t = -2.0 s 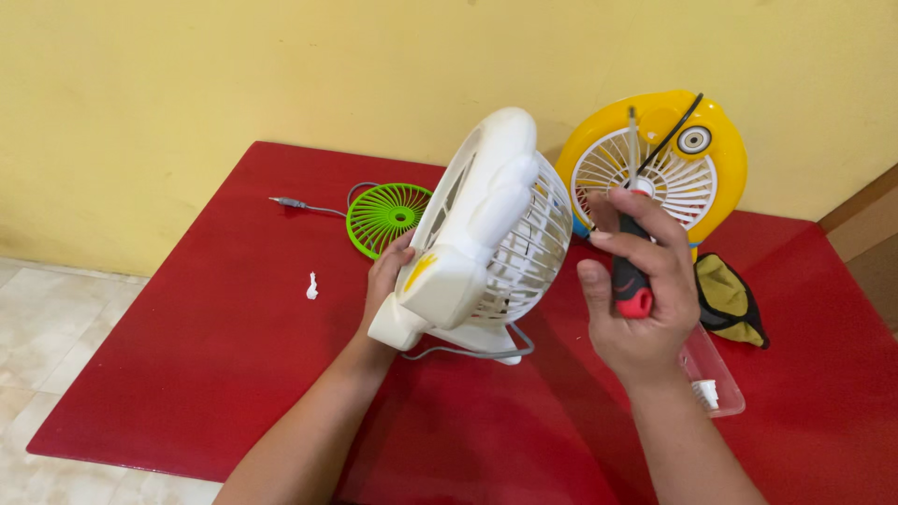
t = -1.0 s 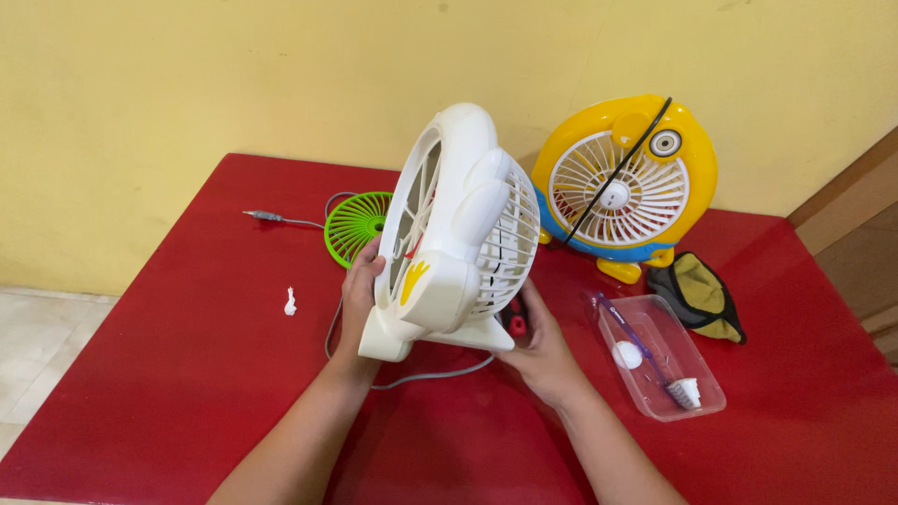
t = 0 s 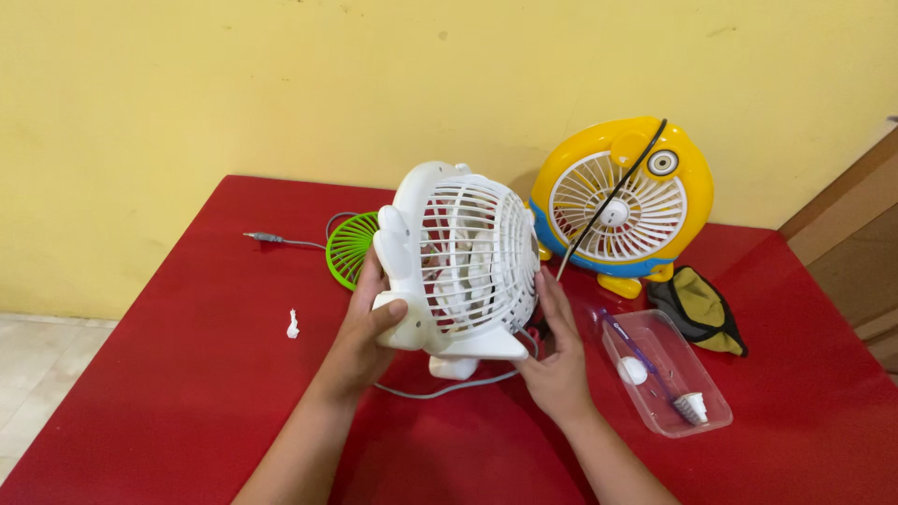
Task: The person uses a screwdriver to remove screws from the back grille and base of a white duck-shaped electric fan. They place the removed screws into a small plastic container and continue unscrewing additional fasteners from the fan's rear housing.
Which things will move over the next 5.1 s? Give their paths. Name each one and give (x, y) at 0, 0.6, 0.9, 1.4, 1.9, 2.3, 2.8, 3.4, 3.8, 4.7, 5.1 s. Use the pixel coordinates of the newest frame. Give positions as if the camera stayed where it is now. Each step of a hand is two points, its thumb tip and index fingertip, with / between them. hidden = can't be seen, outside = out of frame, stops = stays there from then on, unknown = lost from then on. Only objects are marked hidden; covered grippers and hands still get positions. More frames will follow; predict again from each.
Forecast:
white duck-shaped electric fan: (456, 264) (474, 300) (478, 298) (492, 310) (502, 309) (496, 309) (495, 305) (487, 295) (488, 300) (492, 310) (490, 303)
red and black screwdriver: (535, 330) (560, 322) (601, 312) (578, 341) (568, 341) (562, 364) (545, 388) (488, 338) (506, 337) (509, 360) (509, 358)
left hand: (401, 304)/(400, 224) (403, 299)/(390, 259) (507, 393)/(509, 328) (485, 360)/(484, 330) (465, 356)/(469, 327) (461, 365)/(466, 339) (463, 370)/(466, 343) (471, 341)/(458, 331) (496, 356)/(506, 307) (531, 388)/(522, 328) (493, 373)/(502, 319)
right hand: (499, 343)/(539, 272) (525, 346)/(545, 284) (573, 325)/(586, 292) (570, 341)/(613, 290) (563, 353)/(605, 310) (559, 373)/(609, 341) (543, 394)/(571, 361) (494, 366)/(500, 315) (497, 348)/(506, 318) (508, 365)/(520, 343) (527, 374)/(500, 355)

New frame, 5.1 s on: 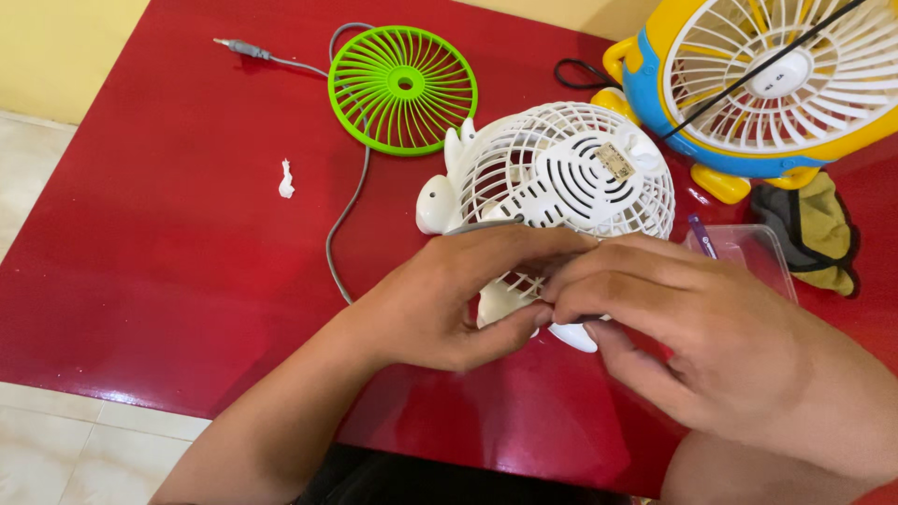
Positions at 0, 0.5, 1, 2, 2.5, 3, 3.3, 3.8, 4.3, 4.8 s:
white duck-shaped electric fan: (554, 210) (553, 204) (557, 210) (530, 229) (529, 227) (530, 225) (530, 227) (528, 225) (533, 226) (542, 224)
red and black screwdriver: (572, 311) (561, 299) (549, 312) (523, 337) (521, 334) (524, 329) (520, 334) (530, 325) (552, 309) (545, 314)
left hand: (538, 322)/(572, 244) (505, 248)/(530, 215) (511, 239)/(525, 211) (503, 239)/(515, 211) (501, 241)/(514, 206) (500, 243)/(514, 207) (502, 241)/(515, 207) (500, 237)/(511, 211) (496, 245)/(513, 212) (504, 245)/(518, 217)
right hand: (598, 344)/(561, 312) (561, 323)/(569, 286) (535, 319)/(546, 297) (558, 358)/(509, 353) (510, 316)/(531, 275) (522, 341)/(510, 278) (536, 362)/(498, 324) (519, 335)/(513, 273) (511, 326)/(545, 248) (509, 337)/(534, 261)

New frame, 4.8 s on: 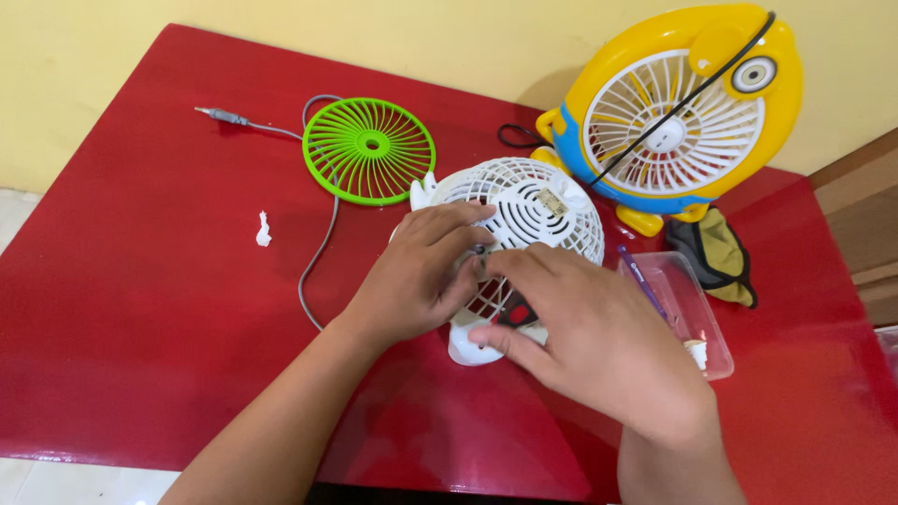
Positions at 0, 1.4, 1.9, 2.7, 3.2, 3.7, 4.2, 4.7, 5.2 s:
white duck-shaped electric fan: (505, 250) (518, 248) (509, 244) (515, 238) (521, 235) (524, 230) (528, 212) stops
red and black screwdriver: (514, 314) (522, 325) (512, 320) (505, 286) (514, 287) (508, 278) (505, 228) (499, 239) (500, 235)
left hand: (475, 269)/(485, 244) (481, 279)/(477, 241) (473, 272)/(441, 252) (449, 277)/(427, 228) (454, 296)/(430, 249) (464, 347)/(474, 279) (480, 310)/(472, 253) (479, 309)/(462, 251) (482, 307)/(464, 250)
right hand: (486, 336)/(501, 274) (516, 351)/(506, 308) (515, 345)/(503, 303) (490, 310)/(489, 263) (510, 311)/(505, 254) (506, 298)/(503, 257) (483, 257)/(513, 192) (492, 259)/(496, 197) (500, 242)/(503, 182)

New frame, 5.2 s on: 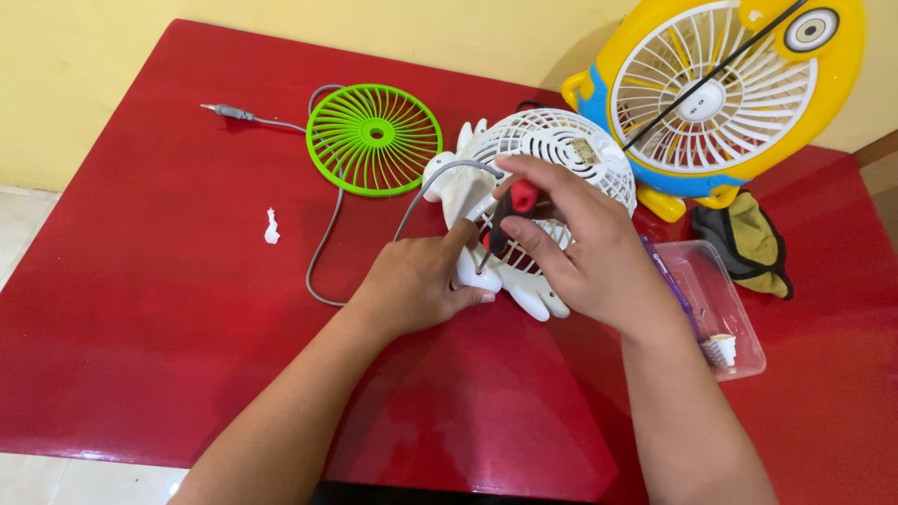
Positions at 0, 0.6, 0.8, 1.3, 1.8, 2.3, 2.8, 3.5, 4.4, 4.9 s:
red and black screwdriver: (505, 220) (506, 228) (509, 228) (504, 233) (504, 243) (503, 245) (497, 242) (495, 240) (503, 236) (500, 233)
left hand: (491, 298)/(471, 239) (491, 299)/(469, 242) (491, 299)/(469, 241) (485, 306)/(470, 246) stops
right hand: (506, 227)/(507, 164) (512, 240)/(522, 187) (503, 237)/(501, 180) (500, 250)/(495, 192) (519, 257)/(503, 203) (513, 259)/(496, 206) (493, 265)/(482, 211) (504, 254)/(491, 204) (497, 244)/(499, 200) (501, 250)/(493, 194)

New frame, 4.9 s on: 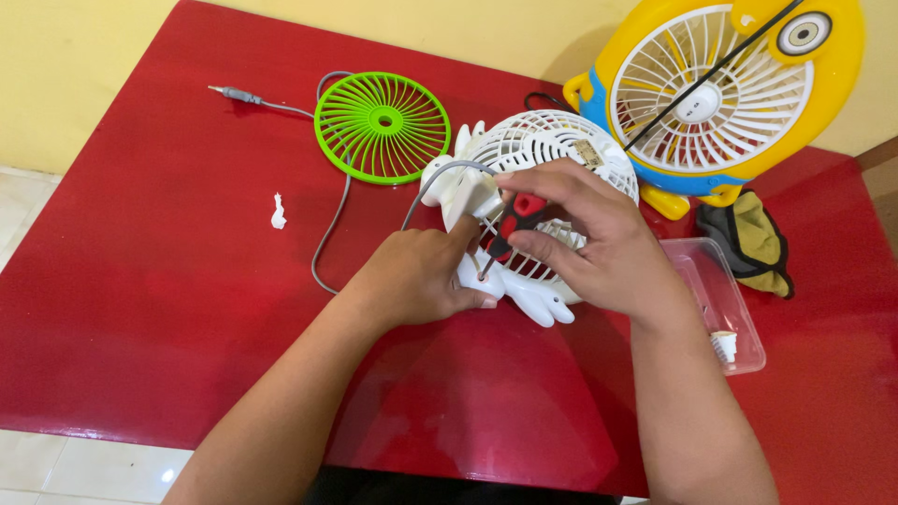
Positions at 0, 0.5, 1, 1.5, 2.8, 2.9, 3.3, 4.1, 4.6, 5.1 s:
red and black screwdriver: (512, 227) (516, 229) (520, 230) (519, 231) (521, 224) (521, 223) (524, 225) (527, 239) (535, 232) (519, 226)
right hand: (512, 244)/(506, 188) (514, 247)/(512, 196) (527, 248)/(520, 196) (510, 243)/(509, 190) (502, 266)/(517, 146) (500, 255)/(515, 141) (510, 250)/(526, 143) (512, 261)/(526, 227) (532, 243)/(550, 187) (530, 235)/(564, 170)

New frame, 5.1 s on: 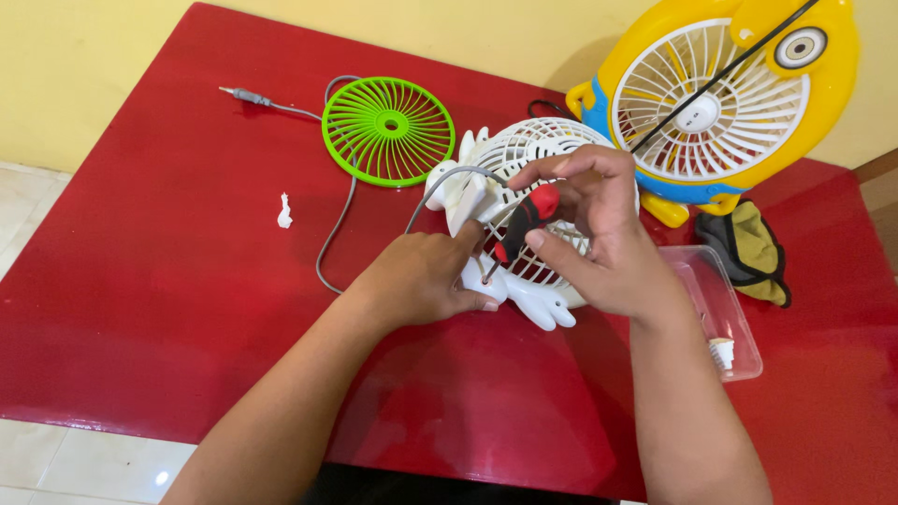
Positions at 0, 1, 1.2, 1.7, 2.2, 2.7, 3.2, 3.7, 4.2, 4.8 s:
red and black screwdriver: (521, 227) (520, 237) (523, 239) (527, 234) (519, 229) (556, 203) (565, 228) (576, 256) (572, 246) (569, 241)
left hand: (492, 311)/(472, 247) (491, 318)/(471, 260) (491, 320)/(471, 255) (491, 309)/(472, 245) (491, 303)/(467, 242) (491, 299)/(469, 243) (486, 286)/(465, 229) (477, 294)/(465, 236) (474, 301)/(462, 235) (469, 299)/(462, 239)
right hand: (531, 236)/(564, 173) (504, 272)/(512, 180) (518, 268)/(520, 189) (528, 262)/(526, 207) (534, 244)/(523, 189) (571, 204)/(576, 144) (538, 234)/(536, 208) (532, 264)/(528, 240) (544, 255)/(526, 231) (529, 246)/(536, 227)

